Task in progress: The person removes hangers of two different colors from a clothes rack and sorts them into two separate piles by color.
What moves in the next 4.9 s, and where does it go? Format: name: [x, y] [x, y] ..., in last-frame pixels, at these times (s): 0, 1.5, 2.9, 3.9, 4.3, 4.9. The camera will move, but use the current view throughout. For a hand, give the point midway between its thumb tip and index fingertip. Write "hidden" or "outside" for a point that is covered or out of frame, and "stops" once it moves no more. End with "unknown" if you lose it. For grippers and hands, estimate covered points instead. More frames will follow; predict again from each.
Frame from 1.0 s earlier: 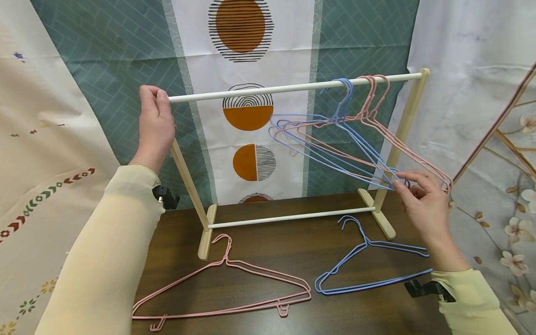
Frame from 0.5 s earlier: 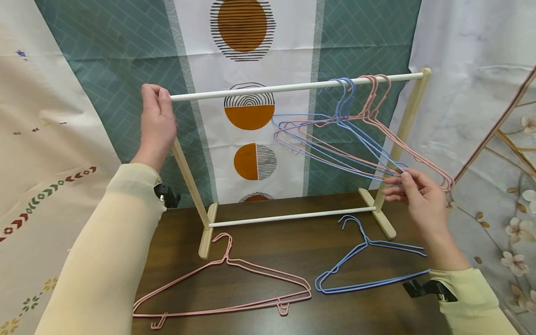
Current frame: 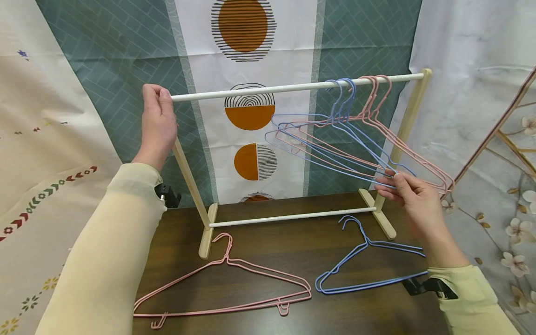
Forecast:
blue wire hanger: [331, 149] [336, 210] [375, 256] [376, 260] stops
right hand: [388, 174] [409, 208] [442, 237] [437, 236] unknown

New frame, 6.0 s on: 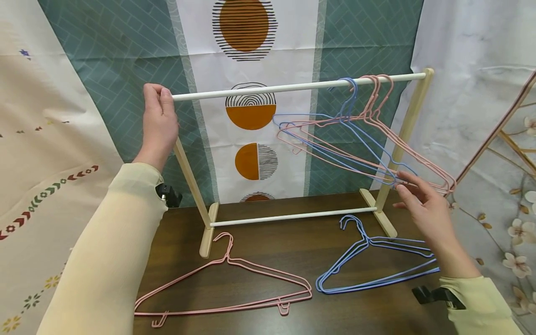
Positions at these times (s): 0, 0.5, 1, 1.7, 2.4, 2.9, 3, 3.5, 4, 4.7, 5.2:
blue wire hanger: [344, 146] [336, 145] [330, 148] [321, 150] [312, 145] [309, 143] [306, 146] [301, 163] [302, 204] [341, 240] [371, 258]
right hand: [396, 180] [380, 176] [370, 180] [366, 172] [357, 167] [356, 167] [356, 168] [353, 183] [357, 209] [403, 231] [433, 238]

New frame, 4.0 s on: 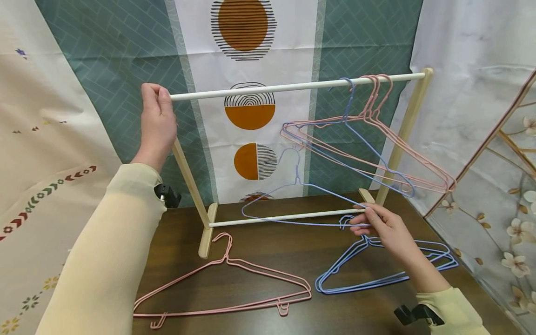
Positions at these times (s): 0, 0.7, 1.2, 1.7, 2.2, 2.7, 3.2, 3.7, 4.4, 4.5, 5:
blue wire hanger: [301, 204] [341, 241] [371, 258] [375, 261] stops
right hand: [357, 209] [403, 231] [433, 238] [433, 240] [436, 239] [437, 227] [417, 198] [400, 178] [389, 171] [390, 171] [401, 171]

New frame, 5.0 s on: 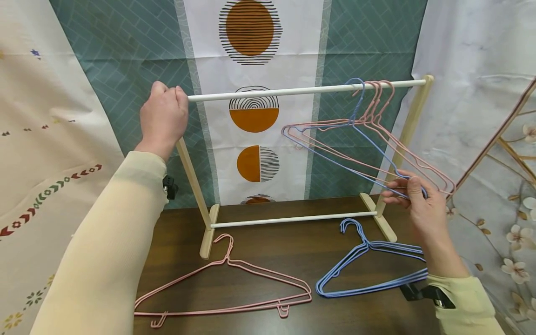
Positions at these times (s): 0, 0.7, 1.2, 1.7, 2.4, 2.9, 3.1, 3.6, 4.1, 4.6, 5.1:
blue notched wire hanger: [356, 156] [357, 154] [347, 162] [337, 202] [356, 246] [373, 266] [375, 266] stops
right hand: [401, 174] [405, 173] [405, 180] [401, 206] [417, 231] [425, 238] [430, 239] [436, 241] [441, 242] [435, 220] [439, 197]

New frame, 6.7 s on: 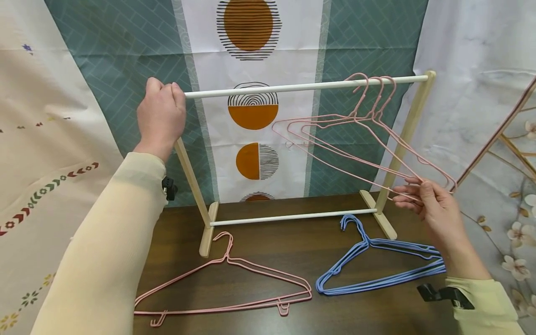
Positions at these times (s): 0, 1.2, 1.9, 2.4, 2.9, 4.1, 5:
pink wire hanger: [352, 154] [291, 209] [239, 265] [229, 278] [229, 283] stops
right hand: [410, 182] [365, 218] [306, 252] [288, 267] [286, 271] [311, 245] [421, 184]

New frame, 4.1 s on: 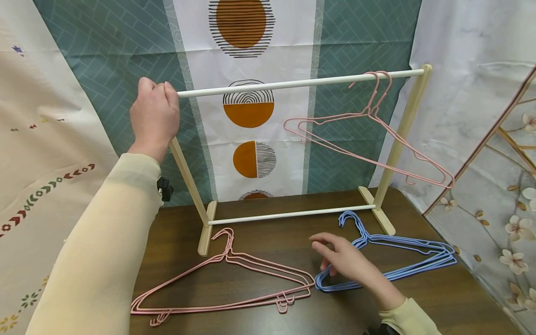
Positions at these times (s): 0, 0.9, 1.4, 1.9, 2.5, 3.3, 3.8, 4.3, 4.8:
pink wire hanger: [368, 143] [368, 143] [368, 143] [368, 143] [361, 148] [353, 139] [331, 154] [286, 204] [253, 240]
right hand: [309, 243] [418, 180] [462, 178] [460, 177] [419, 178] [417, 172] [403, 184] [362, 211] [324, 236]

